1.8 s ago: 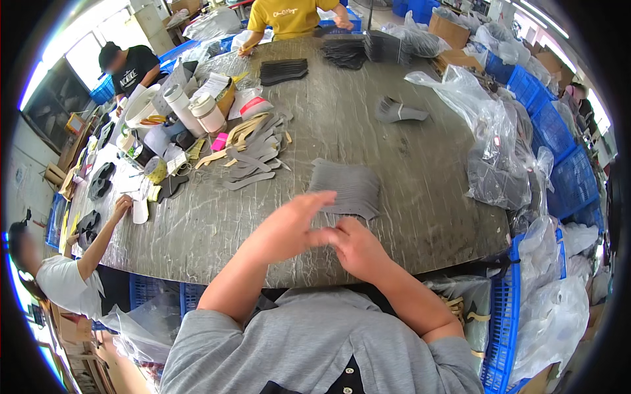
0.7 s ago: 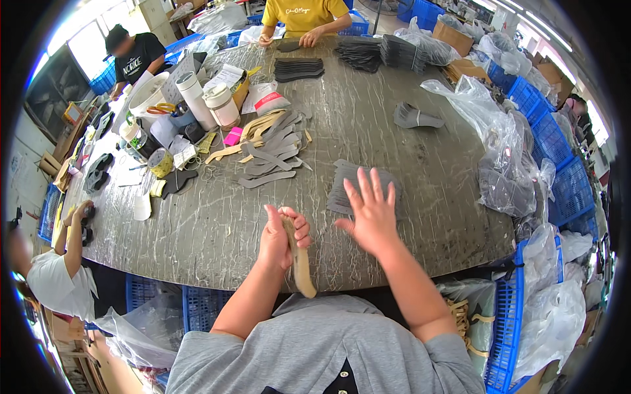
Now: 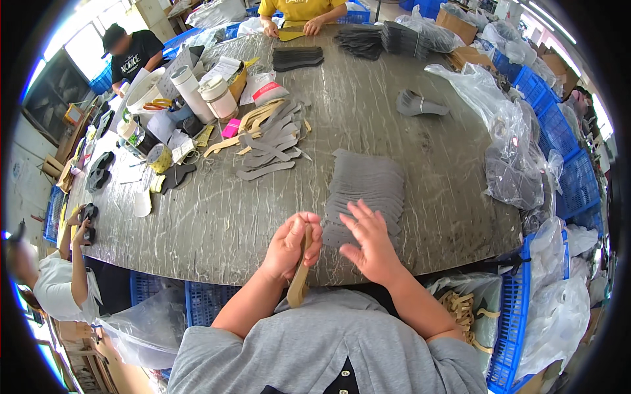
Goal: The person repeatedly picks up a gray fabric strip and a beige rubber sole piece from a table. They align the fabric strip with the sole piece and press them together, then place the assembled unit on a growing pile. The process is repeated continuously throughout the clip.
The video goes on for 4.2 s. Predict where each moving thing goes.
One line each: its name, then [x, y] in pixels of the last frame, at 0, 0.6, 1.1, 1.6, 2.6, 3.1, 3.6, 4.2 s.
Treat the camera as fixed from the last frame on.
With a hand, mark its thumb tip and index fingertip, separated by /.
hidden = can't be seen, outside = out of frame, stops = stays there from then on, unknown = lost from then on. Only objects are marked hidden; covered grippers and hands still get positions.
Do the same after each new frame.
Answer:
bundle of beige-backed gray strips: [300, 270] [329, 244] [296, 259] [272, 269] hidden hidden hidden [298, 269]
curved gray fabric strip: hidden hidden [354, 260] [355, 240] [356, 242] [355, 242] stops
beige backing paper strips: hidden hidden hidden [423, 274] [404, 285] [403, 287] [416, 267] hidden
left hand: [296, 217]/[318, 216] [341, 275]/[338, 205] [345, 230]/[344, 224] [311, 235]/[308, 235] [324, 236]/[320, 235] [324, 237]/[319, 235] [325, 236]/[319, 233] [331, 235]/[325, 233]
right hand: [338, 251]/[345, 219] [339, 244]/[337, 245] [354, 238]/[347, 237] [420, 237]/[425, 231] [388, 243]/[393, 238] [387, 242]/[393, 238] [375, 254]/[357, 244] [372, 237]/[374, 230]

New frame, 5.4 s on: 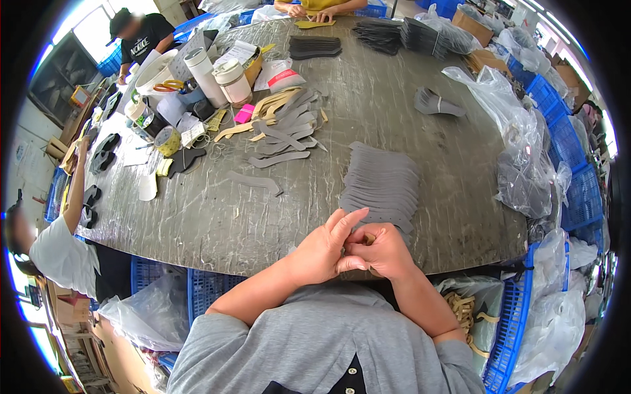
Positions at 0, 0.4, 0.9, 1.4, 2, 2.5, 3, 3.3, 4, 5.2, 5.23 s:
bundle of beige-backed gray strips: [294, 252] [311, 266] [274, 258] hidden hidden hidden [278, 260] hidden hidden [288, 250] [288, 250]
curved gray fabric strip: hidden [348, 265] [360, 218] [368, 236] [368, 236] [362, 236] [361, 225] [343, 240] [337, 239] [263, 177] [263, 177]
beige backing paper strips: hidden [369, 266] [446, 246] [418, 239] [409, 239] [390, 256] [400, 250] [362, 276] [407, 280] [367, 241] [368, 242]
left hand: [366, 275]/[365, 209] [340, 222]/[345, 217] [314, 218]/[311, 216] [335, 226]/[330, 225] [337, 226]/[332, 223] [338, 227]/[332, 224] [319, 227]/[313, 226] [310, 235]/[305, 234] [305, 232]/[301, 232] [375, 266]/[367, 209] [374, 267]/[367, 210]
right hand: [346, 246]/[346, 246] [367, 233]/[368, 235] [475, 216]/[474, 220] [399, 240]/[405, 234] [399, 240]/[405, 234] [393, 250]/[382, 238] [392, 239]/[396, 234] [360, 267]/[357, 252] [356, 271]/[361, 246] [350, 241]/[349, 238] [351, 242]/[349, 239]

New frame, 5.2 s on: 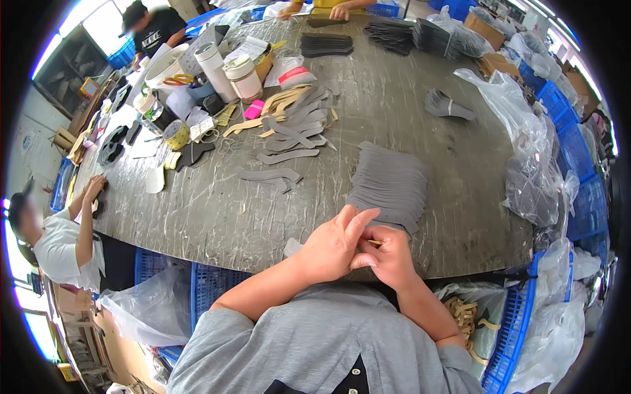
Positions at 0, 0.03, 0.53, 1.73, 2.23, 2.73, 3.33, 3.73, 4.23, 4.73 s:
bundle of beige-backed gray strips: [294, 248] [294, 249] [311, 268] hidden hidden hidden hidden hidden hidden [299, 239]
curved gray fabric strip: hidden hidden [338, 267] [376, 227] [374, 228] [374, 227] [370, 226] [370, 225] [271, 174] [271, 174]
beige backing paper strips: [374, 242] [375, 243] [376, 248] [425, 234] [416, 233] [410, 234] [397, 247] [402, 239] [384, 220] [381, 242]
left hand: [381, 268]/[375, 210] [380, 269]/[375, 211] [359, 223]/[363, 215] [341, 217]/[342, 212] [340, 221]/[339, 218] [341, 220]/[339, 217] [341, 217]/[339, 216] [336, 216]/[333, 213] [239, 177]/[235, 166] [386, 267]/[390, 207]
right hand: [357, 241]/[355, 238] [357, 242]/[355, 240] [374, 233]/[374, 235] [405, 234]/[411, 232] [404, 235]/[413, 231] [402, 236]/[409, 232] [402, 245]/[388, 232] [404, 241]/[399, 226] [379, 222]/[382, 208] [365, 244]/[364, 239]

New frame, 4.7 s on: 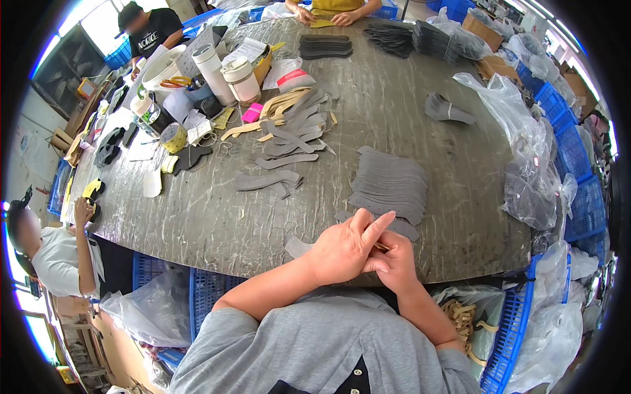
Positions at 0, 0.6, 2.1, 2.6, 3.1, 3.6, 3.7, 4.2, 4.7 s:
bundle of beige-backed gray strips: [299, 246] [361, 247] [297, 245] [302, 246] [296, 250] [291, 253] [265, 241] [288, 254] [294, 256]
curved gray fabric strip: hidden hidden [373, 224] [373, 225] [368, 224] [363, 213] [333, 201] [275, 185] [275, 185]
gray perforated fabric piece: hidden hidden hidden hidden hidden [376, 226] [381, 226] [408, 229] [408, 229]
beige backing paper strips: [381, 247] [384, 248] [417, 233] [411, 232] [394, 237] [405, 240] [411, 240] [374, 240] [378, 250]
left hand: [386, 272]/[390, 213] [379, 265]/[385, 220] [340, 215]/[336, 214] [341, 214]/[336, 212] [342, 214]/[337, 212] [323, 205]/[319, 203] [292, 196]/[287, 189] [376, 272]/[376, 212] [380, 285]/[385, 220]
right hand: [364, 249]/[363, 244] [364, 253]/[361, 251] [404, 233]/[408, 233] [401, 233]/[408, 234] [395, 240]/[393, 229] [404, 237]/[400, 225] [410, 238]/[409, 227] [356, 244]/[352, 240] [360, 252]/[355, 250]

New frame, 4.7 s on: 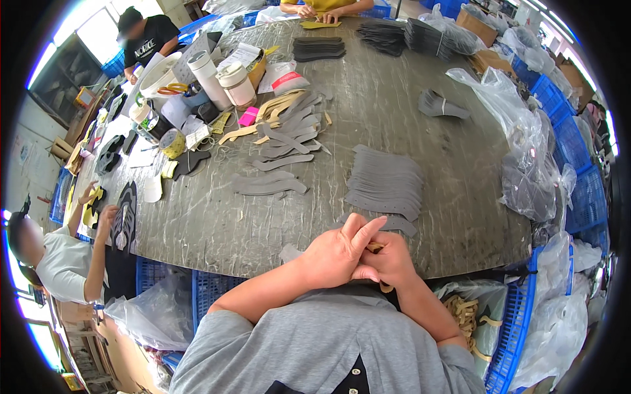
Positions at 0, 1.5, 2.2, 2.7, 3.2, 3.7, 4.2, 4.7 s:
bundle of beige-backed gray strips: [291, 254] [299, 245] [309, 259] [315, 268] [278, 257] [289, 258] hidden hidden
curved gray fabric strip: hidden hidden hidden [368, 268] [375, 222] [371, 234] stops
beige backing paper strips: [375, 246] [372, 247] [376, 247] [392, 252] [460, 248] [413, 239] [404, 237] [396, 243]
left hand: [377, 281]/[379, 216] [372, 284]/[379, 207] [372, 285]/[383, 209] [362, 227]/[364, 206] [324, 217]/[322, 216] [336, 226]/[330, 224] stops
right hand: [357, 249]/[352, 247] [356, 246]/[352, 243] [358, 247]/[354, 247] [379, 234]/[377, 232] [477, 218]/[477, 218] [398, 240]/[404, 236] [395, 240]/[402, 236] [394, 245]/[392, 235]

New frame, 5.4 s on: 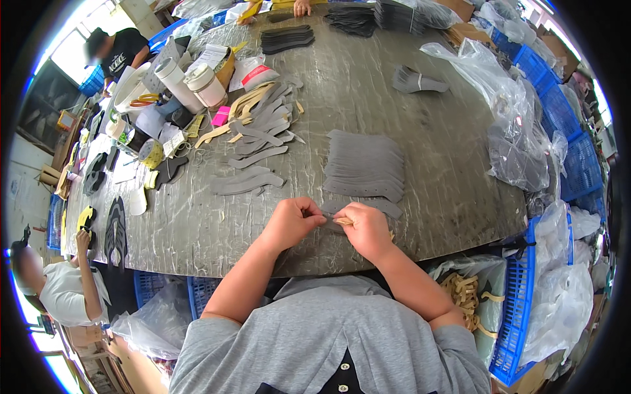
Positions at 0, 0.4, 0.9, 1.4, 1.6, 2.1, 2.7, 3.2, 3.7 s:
bundle of beige-backed gray strips: hidden [216, 230] hidden hidden hidden [274, 244] [274, 248] [329, 235] hidden
curved gray fabric strip: [328, 217] [262, 186] [241, 181] stops
left hand: [322, 220]/[316, 217] [232, 187]/[229, 184] [277, 199]/[280, 188] [283, 212]/[282, 194] [314, 228]/[310, 190] [355, 279]/[347, 191] [355, 279]/[347, 193] [344, 259]/[343, 198] [345, 237]/[353, 225]
right hand: [341, 221]/[341, 213] [456, 262]/[457, 263] [490, 242]/[488, 241] [371, 186]/[366, 183] [376, 199]/[373, 200] [341, 238]/[340, 233] [341, 241]/[343, 239] [339, 240]/[339, 240] [376, 225]/[375, 228]

